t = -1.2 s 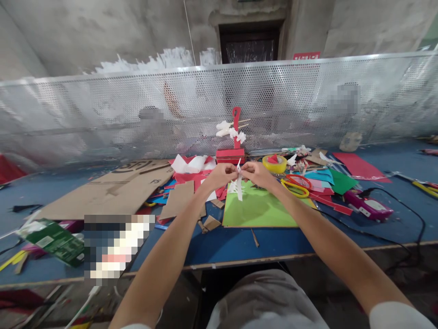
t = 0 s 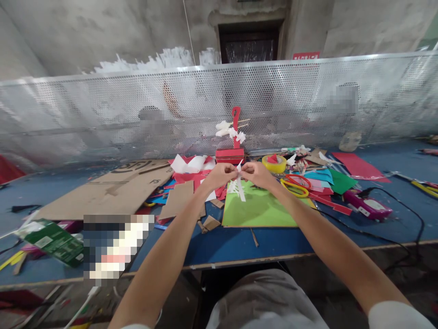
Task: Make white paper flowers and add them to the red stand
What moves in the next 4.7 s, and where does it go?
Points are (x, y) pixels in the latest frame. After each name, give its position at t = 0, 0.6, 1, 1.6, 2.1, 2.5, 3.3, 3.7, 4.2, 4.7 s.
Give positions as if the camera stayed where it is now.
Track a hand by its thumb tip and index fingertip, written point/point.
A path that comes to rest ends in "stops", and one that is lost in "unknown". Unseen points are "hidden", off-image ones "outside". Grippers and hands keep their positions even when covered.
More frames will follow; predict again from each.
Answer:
thin white paper strip: (240, 180) (240, 181) (240, 178) (239, 171) (238, 175) (239, 174) (224, 166) (232, 164) (236, 171) (235, 171)
thin white paper strip: hidden hidden hidden hidden hidden hidden (265, 158) (277, 153) (277, 179) (286, 185)
left hand: (238, 174)/(237, 177) (238, 175)/(238, 177) (238, 174)/(237, 175) (238, 171)/(234, 172) (240, 172)/(236, 172) (234, 172)/(237, 172) (219, 163)/(219, 161) (231, 162)/(229, 162) (233, 167)/(232, 166) (238, 169)/(235, 171)
right hand: (240, 174)/(241, 175) (241, 174)/(242, 175) (242, 172)/(243, 173) (243, 170)/(244, 171) (238, 172)/(242, 172) (243, 173)/(245, 170) (270, 153)/(271, 149) (274, 148)/(274, 148) (270, 171)/(272, 169) (240, 177)/(239, 173)

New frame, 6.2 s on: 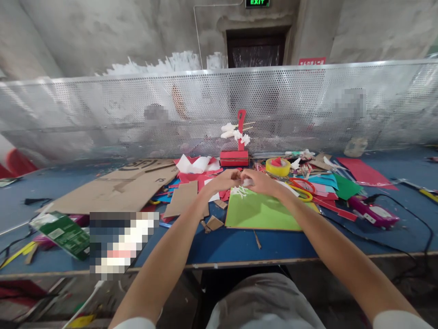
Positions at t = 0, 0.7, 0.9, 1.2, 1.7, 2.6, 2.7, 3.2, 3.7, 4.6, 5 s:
thin white paper strip: (242, 178) (250, 178) (251, 177) (251, 172) (250, 173) (249, 173) (247, 174) (241, 176) stops
left hand: (243, 184)/(243, 182) (245, 188)/(243, 186) (246, 188)/(244, 184) (246, 180)/(244, 176) (246, 183)/(246, 174) (247, 177)/(249, 175) (246, 176)/(248, 174) (243, 171)/(242, 166) stops
right hand: (247, 187)/(243, 182) (245, 181)/(245, 180) (246, 178)/(246, 178) (248, 175)/(248, 176) (249, 174)/(248, 174) (248, 174)/(248, 170) (247, 177)/(246, 170) (243, 179)/(243, 172) (245, 179)/(244, 177) stops

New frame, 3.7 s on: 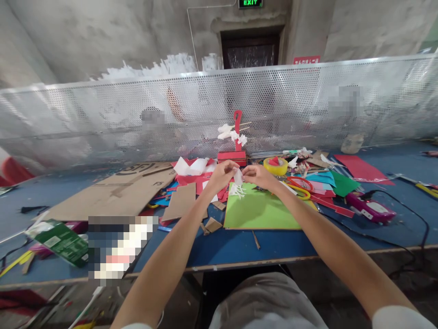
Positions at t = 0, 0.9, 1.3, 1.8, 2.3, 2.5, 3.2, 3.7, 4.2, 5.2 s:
left hand: (237, 170)/(239, 167) (239, 169)/(238, 168) (239, 169)/(236, 168) (238, 171)/(239, 168) (235, 173)/(240, 170) (235, 174)/(240, 171) (239, 178)/(239, 179) (241, 178)/(240, 179) (242, 177)/(240, 178) (242, 174)/(240, 175)
right hand: (242, 179)/(242, 177) (240, 179)/(242, 180) (241, 178)/(239, 179) (241, 179)/(243, 180) (241, 179)/(243, 180) (243, 178)/(242, 179) (244, 179)/(243, 179) (241, 179)/(240, 178) (242, 175)/(240, 175) (246, 168)/(249, 176)

